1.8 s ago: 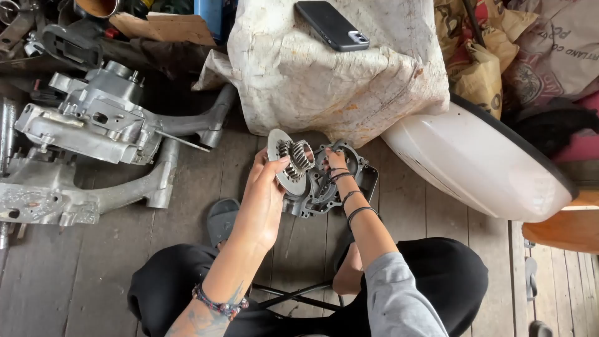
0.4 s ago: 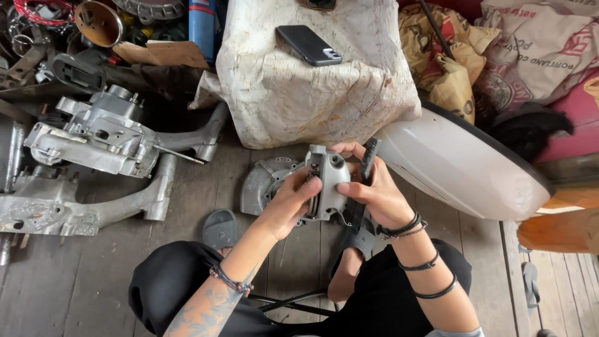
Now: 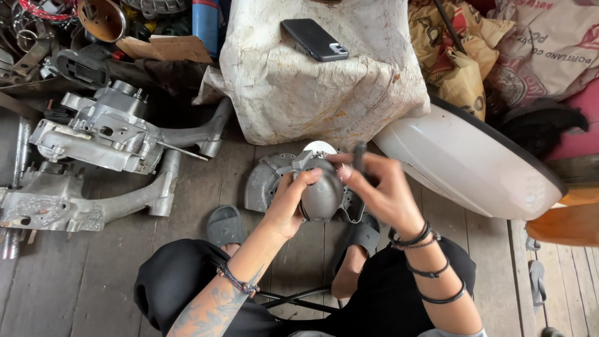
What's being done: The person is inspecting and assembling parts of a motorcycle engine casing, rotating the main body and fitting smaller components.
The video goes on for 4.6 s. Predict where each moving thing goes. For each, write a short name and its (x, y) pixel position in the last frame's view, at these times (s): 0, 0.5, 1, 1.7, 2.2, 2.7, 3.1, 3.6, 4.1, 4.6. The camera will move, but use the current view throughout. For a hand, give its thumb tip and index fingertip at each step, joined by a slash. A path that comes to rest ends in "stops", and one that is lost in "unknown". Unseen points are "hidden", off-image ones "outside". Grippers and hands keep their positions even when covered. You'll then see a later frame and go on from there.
domed silver clutch cover: (320, 190) (299, 187) (289, 176) (292, 176) (298, 177) (308, 181) (302, 181) (295, 181) (296, 175) (289, 180)
steel gear cluster: (320, 152) (330, 173) (329, 179) hidden hidden hidden hidden hidden hidden hidden
long dark wire brush: (358, 168) (362, 169) (346, 196) (337, 200) (331, 154) (363, 156) (361, 161) (371, 166) (379, 162) (368, 168)
left hand: (325, 167)/(311, 172) (294, 149)/(307, 158) (281, 150)/(294, 149) (284, 150)/(298, 152) (290, 153)/(300, 159) (311, 152)/(304, 162) (299, 155)/(298, 165) (281, 157)/(306, 158) (277, 149)/(304, 152) (271, 155)/(294, 157)
right hand: (338, 169)/(330, 158) (343, 169)/(349, 174) (329, 176)/(340, 178) (331, 193)/(337, 196) (322, 150)/(328, 148) (326, 166)/(332, 164) (322, 174)/(329, 170) (347, 158)/(349, 163) (339, 172)/(346, 182) (323, 187)/(332, 198)

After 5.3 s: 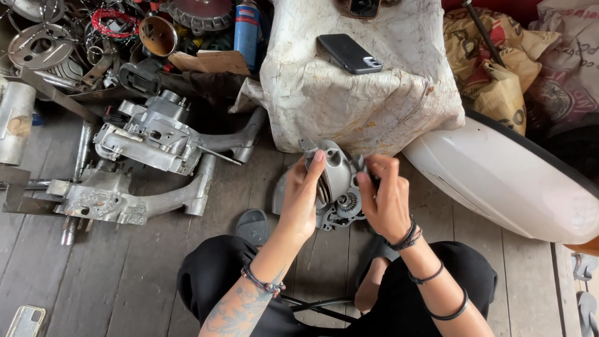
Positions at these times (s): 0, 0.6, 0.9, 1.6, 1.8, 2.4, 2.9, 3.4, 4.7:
domed silver clutch cover: (332, 172) (329, 171) (333, 170) (331, 173) (334, 170) (335, 172) (339, 176) (341, 178) (311, 166)
long dark wire brush: (365, 174) (353, 200) (363, 206) (356, 202) (361, 203) (377, 193) (407, 184) (407, 188) (403, 188)
left hand: (323, 151)/(332, 163) (331, 148)/(326, 162) (345, 158)/(334, 171) (335, 151)/(329, 166) (349, 159)/(334, 171) (341, 163)/(330, 178) (344, 166)/(326, 185) (341, 165)/(330, 184) (273, 146)/(306, 149)
right hand: (360, 171)/(369, 162) (339, 196)/(347, 194) (348, 193)/(357, 193) (341, 196)/(348, 195) (346, 193)/(353, 192) (362, 185)/(361, 180) (363, 187)/(359, 179) (366, 187)/(361, 180) (351, 193)/(350, 193)

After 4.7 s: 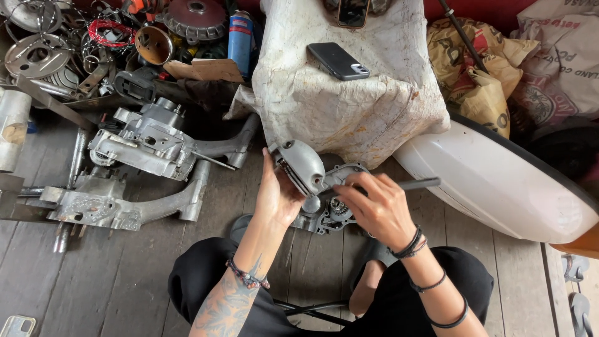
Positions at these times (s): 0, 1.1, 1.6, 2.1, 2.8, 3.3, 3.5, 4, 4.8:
domed silver clutch cover: (301, 168) (302, 179) (306, 180) (307, 179) (323, 191) (331, 196) (333, 200) (338, 211) (337, 210)
long dark wire brush: (388, 186) (369, 188) (359, 211) (357, 206) (369, 210) (376, 192) (389, 177) (396, 173) (395, 183)
left hand: (264, 149)/(296, 152) (280, 149)/(304, 161) (282, 151)/(302, 161) (281, 145)/(301, 151) (298, 158)/(325, 163) (313, 164)/(324, 198) (323, 168)/(324, 201) (338, 179)/(329, 214) (346, 168)/(358, 200)
right hand: (339, 192)/(338, 193) (345, 187)/(342, 181) (335, 204)/(334, 198) (336, 199)/(339, 196) (347, 201)/(351, 195) (359, 192)/(356, 184) (362, 197)/(357, 186) (363, 198)/(355, 192) (363, 202)/(355, 194)

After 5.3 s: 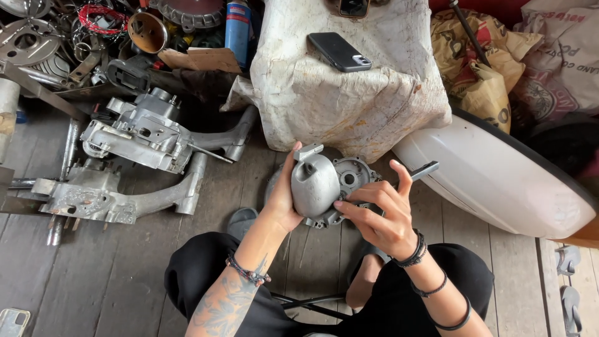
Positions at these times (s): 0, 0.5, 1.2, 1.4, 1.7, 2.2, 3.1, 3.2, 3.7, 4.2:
domed silver clutch cover: (314, 184) (333, 201) (306, 177) (309, 179) (316, 181) (312, 180) (319, 183) (322, 185) stops
long dark wire brush: (391, 184) (395, 187) (377, 200) (381, 196) (363, 196) (361, 192) (367, 201) (369, 201) (368, 206) (366, 216)
left hand: (304, 142)/(329, 159) (334, 156)/(349, 170) (300, 144)/(322, 156) (297, 146)/(318, 156) (295, 148)/(311, 148) (281, 156)/(288, 151) (284, 161)/(312, 153) (290, 161)/(318, 154) (290, 161)/(324, 178) (289, 163)/(321, 175)
right hand: (341, 210)/(335, 206) (363, 199)/(361, 188) (332, 210)/(329, 207) (337, 209)/(332, 205) (343, 195)/(349, 189) (342, 188)/(345, 185) (344, 191)/(349, 186) (347, 190)/(352, 186) (345, 199)/(350, 193) (344, 207)/(348, 203)

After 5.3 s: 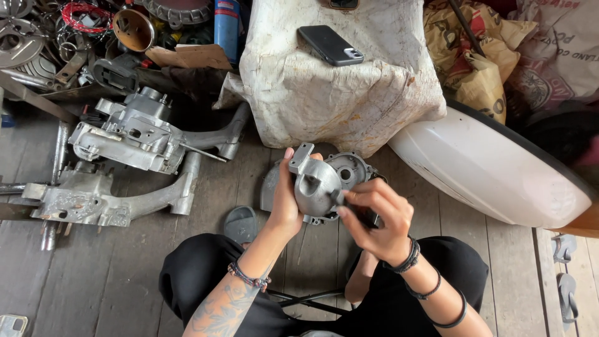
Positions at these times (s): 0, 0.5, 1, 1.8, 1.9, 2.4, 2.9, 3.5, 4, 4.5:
domed silver clutch cover: (316, 186) (324, 190) (296, 172) (329, 174) (331, 171) (338, 163) (359, 151) (380, 202) (371, 214) (343, 185)
long dark wire brush: (362, 212) (369, 198) (359, 199) (364, 180) (367, 178) (365, 182) (382, 183) (363, 248) (370, 225) (378, 197)
left hand: (291, 151)/(322, 157) (307, 156)/(332, 164) (276, 140)/(301, 147) (285, 146)/(320, 136) (287, 145)/(325, 136) (295, 140)/(326, 128) (346, 178)/(333, 142) (372, 258)/(351, 188) (368, 255)/(353, 205) (313, 179)/(342, 151)
right hand: (339, 202)/(342, 197) (349, 187)/(354, 180) (345, 193)/(342, 185) (333, 189)/(340, 164) (339, 184)/(342, 163) (358, 163)/(351, 177) (380, 161)/(370, 171) (401, 166)/(365, 170) (393, 177)/(362, 169) (362, 202)/(347, 170)

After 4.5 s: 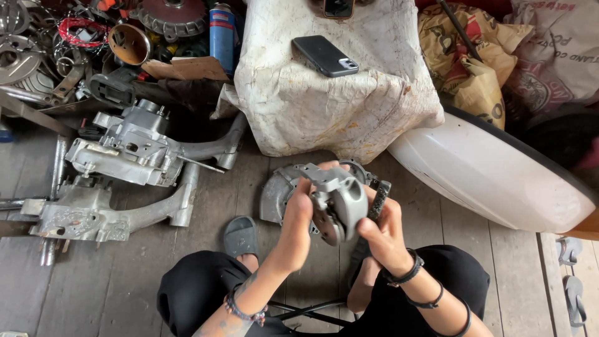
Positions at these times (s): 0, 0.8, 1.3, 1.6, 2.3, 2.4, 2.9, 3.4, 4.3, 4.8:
domed silver clutch cover: (339, 203) (317, 197) (327, 204) (329, 212) (329, 218) (329, 220) (328, 215) (323, 208) (299, 199) (297, 200)
long dark wire brush: (374, 213) (354, 204) (387, 192) (388, 192) (400, 191) (397, 200) (394, 200) (390, 199) (380, 198) (371, 198)
left hand: (306, 201)/(336, 169) (307, 165)/(334, 178) (319, 182)/(314, 203) (333, 197)/(309, 215) (338, 200)/(326, 197) (338, 201)/(325, 195) (332, 190)/(318, 188) (322, 172)/(333, 185) (257, 176)/(325, 175) (251, 186)/(319, 176)
right hand: (359, 220)/(343, 185) (355, 208)/(335, 175) (346, 238)/(362, 192) (349, 246)/(376, 187) (354, 256)/(374, 208) (352, 265)/(370, 220) (343, 260)/(366, 215) (338, 256)/(362, 216) (326, 245)/(352, 210) (323, 244)/(350, 204)

